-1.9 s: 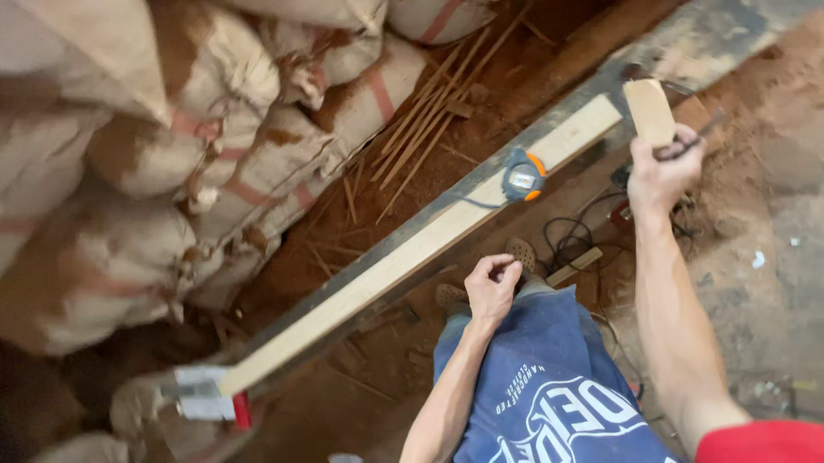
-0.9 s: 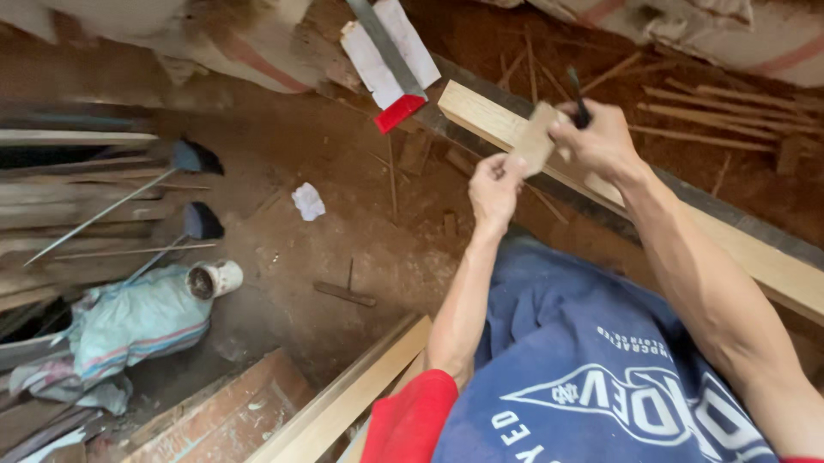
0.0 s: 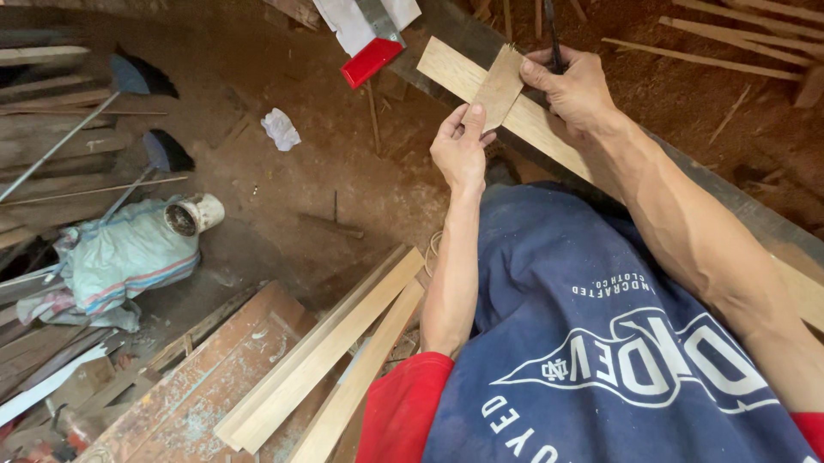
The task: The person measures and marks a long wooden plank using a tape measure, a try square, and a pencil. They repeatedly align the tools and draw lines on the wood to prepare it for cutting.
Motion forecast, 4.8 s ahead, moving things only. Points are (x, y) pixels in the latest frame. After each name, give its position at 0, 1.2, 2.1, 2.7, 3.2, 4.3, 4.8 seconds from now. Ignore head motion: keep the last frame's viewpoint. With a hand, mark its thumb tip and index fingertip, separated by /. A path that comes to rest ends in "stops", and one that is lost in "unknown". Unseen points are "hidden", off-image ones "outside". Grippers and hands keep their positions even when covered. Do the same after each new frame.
small flat wooden block: (500, 89) (497, 88) (507, 83) outside outside stops
black marking pencil: (554, 39) (558, 35) outside (570, 60) (579, 60) (518, 58) (540, 54)
steel try square with red handle: (379, 32) (379, 32) (379, 32) (379, 32) (379, 32) (403, 91) (470, 146)
left hand: (476, 107)/(470, 106) (484, 104)/(475, 103) (498, 98)/(489, 101) (340, 22)/(347, 28) (396, 83)/(366, 54) (513, 105)/(470, 110) (605, 111)/(527, 67)
right hand: (523, 68)/(528, 66) (531, 60)/(537, 58) outside/(558, 7) (558, 70)/(557, 97) (562, 72)/(561, 96) (506, 104)/(504, 90) (545, 63)/(540, 55)

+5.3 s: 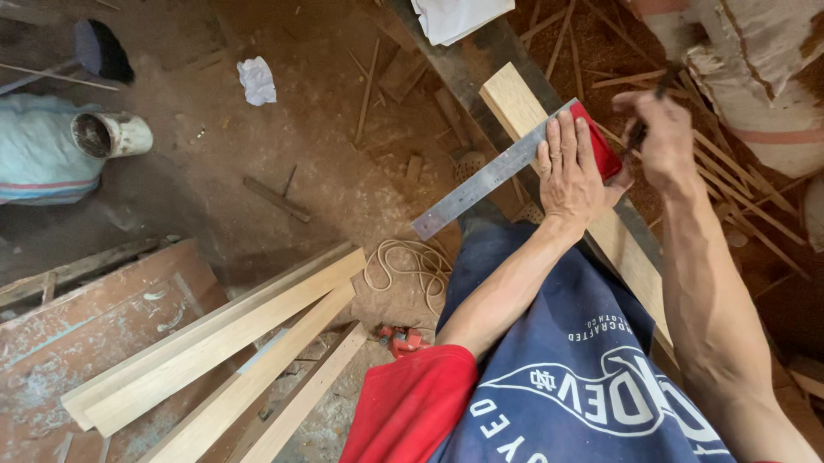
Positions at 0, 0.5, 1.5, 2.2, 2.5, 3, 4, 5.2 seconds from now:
black marking pencil: (650, 109) (669, 104) (655, 112) (604, 189) (613, 194) (543, 153) (580, 170) (625, 117)
steel try square with red handle: (505, 167) (502, 165) (522, 142) (525, 92) (476, 148) (451, 61) (468, 58) outside
left hand: (630, 172)/(576, 118) (627, 168)/(574, 119) (578, 179)/(560, 146) (497, 142)/(491, 129) (489, 166)/(472, 140) (466, 68)/(456, 43) (475, 57)/(472, 32) outside
right hand: (641, 99)/(616, 105) (655, 98)/(647, 93) (605, 120)/(631, 124) (562, 180)/(579, 196) (580, 189)/(584, 180) (527, 155)/(539, 142) (557, 141)/(565, 141) (590, 123)/(570, 131)

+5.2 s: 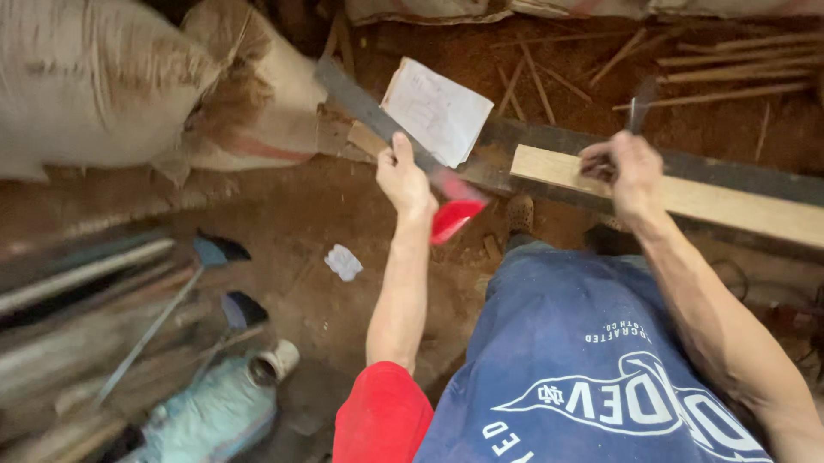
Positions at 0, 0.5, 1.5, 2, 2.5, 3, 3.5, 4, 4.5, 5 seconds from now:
black marking pencil: (636, 116) (643, 68) (603, 92) (618, 80) (549, 110) (556, 69) (733, 79) outside outside outside
steel try square with red handle: (402, 141) (557, 160) (546, 204) (546, 202) (542, 207) (545, 204) (580, 136) outside outside outside
left hand: (403, 136)/(412, 145) (581, 176)/(566, 178) (660, 145)/(577, 136) (650, 136)/(576, 136) (646, 134)/(577, 134) (648, 135)/(576, 135) (715, 186)/(689, 149) (815, 249)/outside outside outside
right hand: (610, 140)/(599, 154) (618, 117)/(643, 113) (606, 120)/(617, 122) (597, 107)/(590, 106) (548, 125)/(548, 124) (547, 96)/(560, 98) (684, 126)/(707, 110) outside outside outside

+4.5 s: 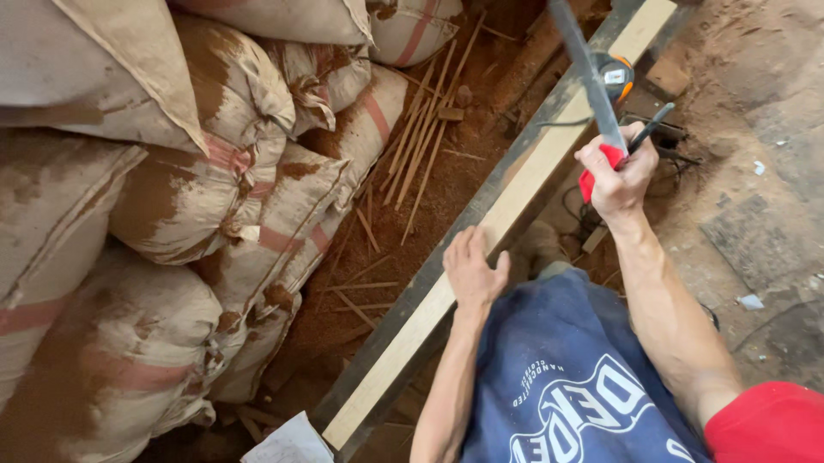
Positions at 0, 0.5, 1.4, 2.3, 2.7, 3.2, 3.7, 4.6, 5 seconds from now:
black marking pencil: (649, 130) (672, 65) hidden (724, 35) (678, 77) (633, 118) (709, 82) (649, 69) (638, 75)
steel try square with red handle: (592, 87) outside outside (678, 23) (581, 87) (563, 91) (577, 96) stops
black and orange tape measure: (614, 80) (618, 84) (654, 15) (684, 8) stops
long pale wooden plank: (505, 212) (505, 212) (527, 186) (524, 198) (517, 200) (527, 185) stops
left hand: (505, 253)/(479, 226) (625, 104)/(596, 52) (574, 170)/(536, 130) (519, 243)/(508, 203) (543, 235)/(507, 195) (614, 165)/(606, 111) (609, 161)/(606, 115) (615, 161)/(606, 116) (619, 158)/(608, 114)
right hand: (587, 146)/(604, 151) (634, 84)/(671, 67) (681, 24)/(686, 13) (674, 52)/(681, 49) (635, 114)/(636, 121) (610, 126)/(617, 135) (706, 75)/(681, 94) (639, 69)/(635, 67) (634, 76)/(629, 75)

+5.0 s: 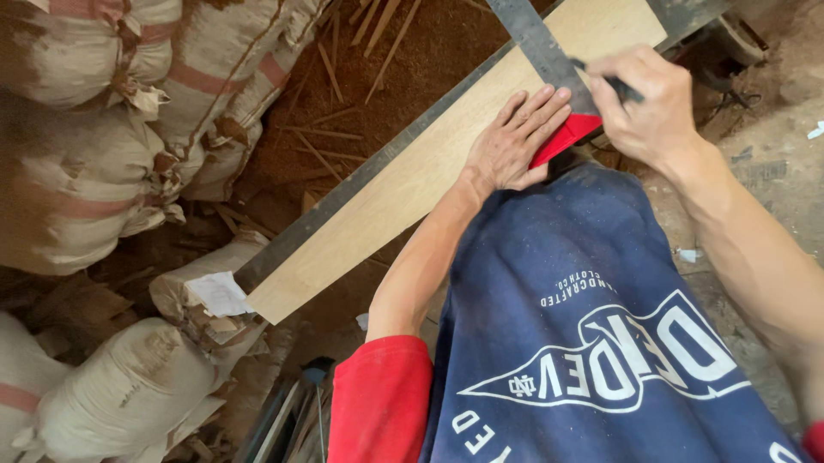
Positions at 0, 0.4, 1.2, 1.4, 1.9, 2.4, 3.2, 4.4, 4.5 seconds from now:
black marking pencil: (608, 81) (609, 45) (693, 103) (689, 101) (606, 44) (616, 43) (705, 86) (694, 73) (701, 84)
steel try square with red handle: (545, 54) (541, 47) (550, 50) (549, 50) (546, 42) (546, 45) (575, 31) (570, 7) (560, 2)
left hand: (550, 167)/(566, 104) (549, 167)/(566, 102) (549, 160)/(571, 98) (548, 160)/(570, 97) (556, 165)/(574, 97) (556, 165)/(572, 99) (575, 146)/(594, 80) stops
right hand: (603, 80)/(597, 77) (603, 55)/(595, 43) (685, 95)/(673, 95) (679, 94)/(670, 89) (600, 50)/(599, 41) (607, 49)/(606, 40) (699, 81)/(692, 81) (669, 69)/(673, 64) (683, 76)/(687, 74)

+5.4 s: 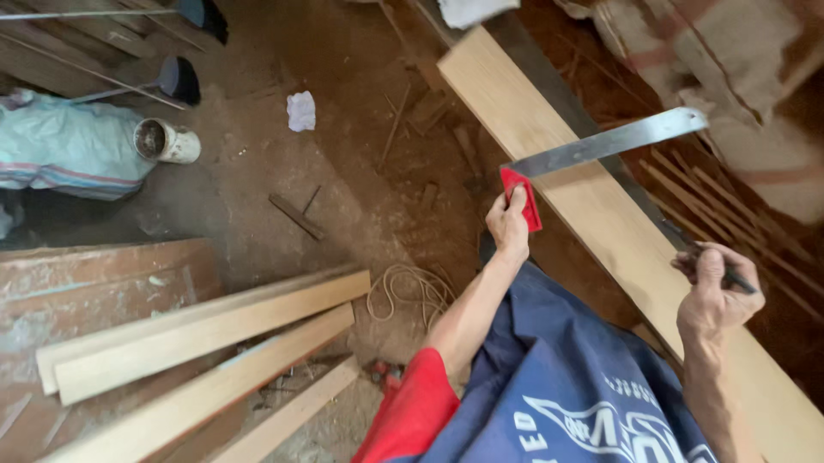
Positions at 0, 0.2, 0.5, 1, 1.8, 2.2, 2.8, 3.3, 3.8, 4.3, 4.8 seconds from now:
black marking pencil: (715, 264) (612, 167) (561, 102) (544, 88) (528, 86) (521, 83) (514, 93) (558, 73) (525, 81) (533, 62) (544, 65)
steel try square with red handle: (595, 147) (539, 99) (559, 92) (556, 90) (552, 87) (555, 86) (557, 84) (550, 89) (549, 86) (543, 98) (537, 74)
left hand: (521, 187)/(524, 185) (491, 156)/(493, 156) (514, 154)/(512, 160) (520, 153)/(518, 162) (519, 152)/(514, 160) (518, 155)/(512, 161) (516, 155)/(511, 161) (517, 151)/(511, 160) (514, 151)/(508, 159) (514, 153)/(508, 162) (503, 136)/(497, 144)
right hand: (711, 253)/(705, 252) (614, 162)/(612, 167) (559, 97)/(561, 101) (537, 88)/(543, 86) (521, 83)/(528, 91) (513, 82)/(518, 90) (512, 91)/(514, 89) (550, 70)/(559, 81) (516, 77)/(523, 85) (524, 60)/(525, 60) (534, 61)/(543, 75)

